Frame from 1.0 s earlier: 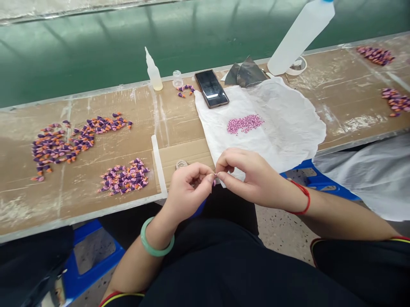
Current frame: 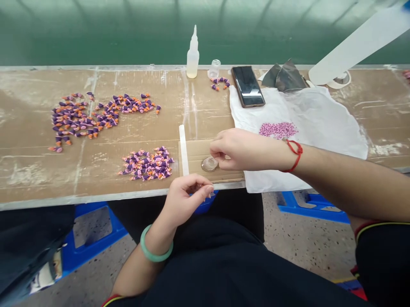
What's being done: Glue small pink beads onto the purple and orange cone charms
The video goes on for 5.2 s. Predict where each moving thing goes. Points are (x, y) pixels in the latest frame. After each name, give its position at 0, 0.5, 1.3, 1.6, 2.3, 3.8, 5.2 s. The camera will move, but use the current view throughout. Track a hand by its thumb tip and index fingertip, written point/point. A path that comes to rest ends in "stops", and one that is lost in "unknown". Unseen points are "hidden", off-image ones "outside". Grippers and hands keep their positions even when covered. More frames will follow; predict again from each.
purple and orange cone charm: (211, 191) (204, 178) (218, 187) (219, 189) (222, 189) hidden hidden
small pink bead: (228, 169) (213, 164) (223, 186) hidden hidden hidden hidden
left hand: (216, 186)/(212, 193) (210, 182)/(203, 179) (224, 194)/(215, 188) (225, 195)/(217, 189) (225, 193)/(219, 189) (165, 133)/(158, 133) (161, 107)/(162, 108)
right hand: (217, 159)/(226, 162) (215, 165)/(224, 166) (225, 188)/(228, 193) (224, 192)/(228, 197) (230, 187)/(233, 199) (272, 138)/(271, 142) (267, 141)/(265, 147)

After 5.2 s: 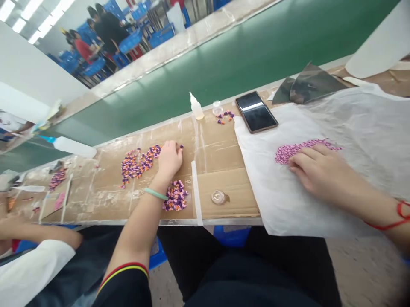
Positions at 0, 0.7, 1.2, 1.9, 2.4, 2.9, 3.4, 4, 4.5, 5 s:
purple and orange cone charm: (181, 147) (181, 147) (181, 147) (181, 147) (181, 147) (181, 147) (181, 147) (181, 147) (183, 145) (189, 195)
small pink bead: hidden hidden hidden hidden (253, 198) (244, 197) (235, 194) (244, 189) (248, 187) hidden
left hand: (179, 149)/(180, 149) (172, 149)/(175, 148) (223, 175)/(224, 177) (259, 203)/(258, 211) (248, 197)/(249, 208) (238, 196)/(241, 209) (233, 193)/(231, 203) (186, 163)/(188, 165) (183, 148)/(185, 149) (192, 193)/(189, 195)
right hand: (290, 166)/(291, 174) (294, 167)/(294, 173) (272, 187)/(277, 197) (270, 202)/(265, 215) (259, 201)/(265, 213) (250, 201)/(256, 212) (240, 196)/(243, 206) (246, 189)/(249, 199) (252, 189)/(256, 197) (221, 193)/(228, 196)

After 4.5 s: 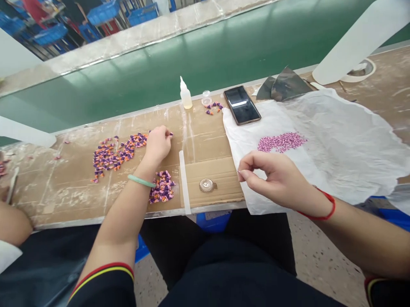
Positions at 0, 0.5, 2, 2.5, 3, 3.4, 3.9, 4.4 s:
purple and orange cone charm: (170, 134) (180, 183) (191, 215) (190, 218) (188, 220) (186, 225) (168, 197) hidden
left hand: (170, 137)/(172, 138) (183, 181)/(178, 184) (194, 221)/(190, 219) (192, 223)/(189, 223) (188, 231)/(188, 229) (179, 239)/(186, 230) (167, 201)/(167, 199) (141, 157)/(144, 156)
right hand: (243, 174)/(247, 181) (211, 181)/(218, 183) (198, 214)/(206, 218) (198, 217)/(204, 228) (194, 219)/(203, 229) (193, 222)/(193, 230) (215, 188)/(216, 191) (232, 169)/(231, 173)

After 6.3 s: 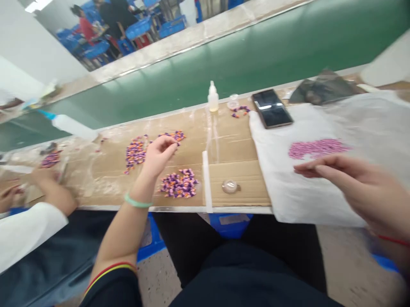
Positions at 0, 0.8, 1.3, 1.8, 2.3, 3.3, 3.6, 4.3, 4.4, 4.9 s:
purple and orange cone charm: (177, 144) (220, 214) (259, 211) (278, 213) (279, 217) hidden hidden (217, 207) (217, 209) (212, 202)
left hand: (175, 147)/(175, 148) (220, 213)/(216, 213) (261, 206)/(261, 215) (281, 208)/(282, 217) (276, 209)/(278, 223) (269, 206)/(270, 219) (265, 210)/(266, 223) (222, 209)/(217, 207) (222, 212)/(218, 210) (216, 205)/(211, 203)
right hand: (312, 165)/(304, 168) (305, 158)/(306, 161) (300, 167)/(300, 173) (292, 203)/(288, 217) (290, 207)/(284, 215) (286, 206)/(285, 214) (281, 212)/(286, 222) (243, 184)/(247, 187) (238, 182)/(243, 184) (232, 184)/(240, 188)

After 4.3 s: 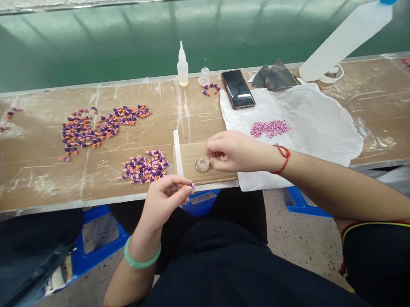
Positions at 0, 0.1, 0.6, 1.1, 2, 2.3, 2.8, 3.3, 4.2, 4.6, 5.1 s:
purple and orange cone charm: (192, 186) (191, 188) (186, 182) (195, 187) (200, 191) (200, 191) (192, 177) hidden hidden hidden hidden
purple and orange cone charm: hidden hidden hidden hidden hidden hidden hidden hidden hidden (170, 141) (187, 166)
left hand: (196, 187)/(191, 186) (197, 190)/(192, 189) (191, 184)/(185, 183) (199, 191)/(193, 188) (203, 196)/(198, 192) (203, 196)/(198, 192) (194, 181)/(190, 178) (130, 133)/(132, 132) (141, 122)/(140, 122) (178, 136)/(166, 141) (192, 165)/(183, 164)
right hand: (216, 161)/(220, 163) (211, 160)/(216, 161) (206, 162)/(213, 165) (205, 185)/(211, 188) (204, 190)/(217, 202) (205, 190)/(218, 202) (222, 163)/(219, 172) (241, 144)/(235, 150) (296, 132)/(288, 134) (261, 138)/(257, 137) (272, 144)/(265, 145)

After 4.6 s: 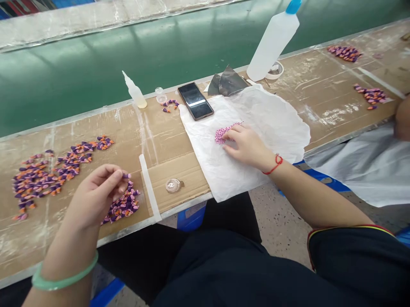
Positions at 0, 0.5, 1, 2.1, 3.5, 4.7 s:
purple and orange cone charm: (126, 177) (143, 202) (158, 220) (154, 219) (154, 217) (213, 193)
left hand: (131, 171)/(124, 177) (145, 201)/(142, 199) (155, 218)/(157, 221) (153, 217)/(154, 219) (154, 215)/(155, 217) (215, 189)/(215, 197)
right hand: (225, 145)/(222, 145) (234, 150)/(229, 152) (232, 151)/(231, 155) (229, 152)/(230, 157) (231, 155)/(232, 160) (220, 184)/(219, 196)

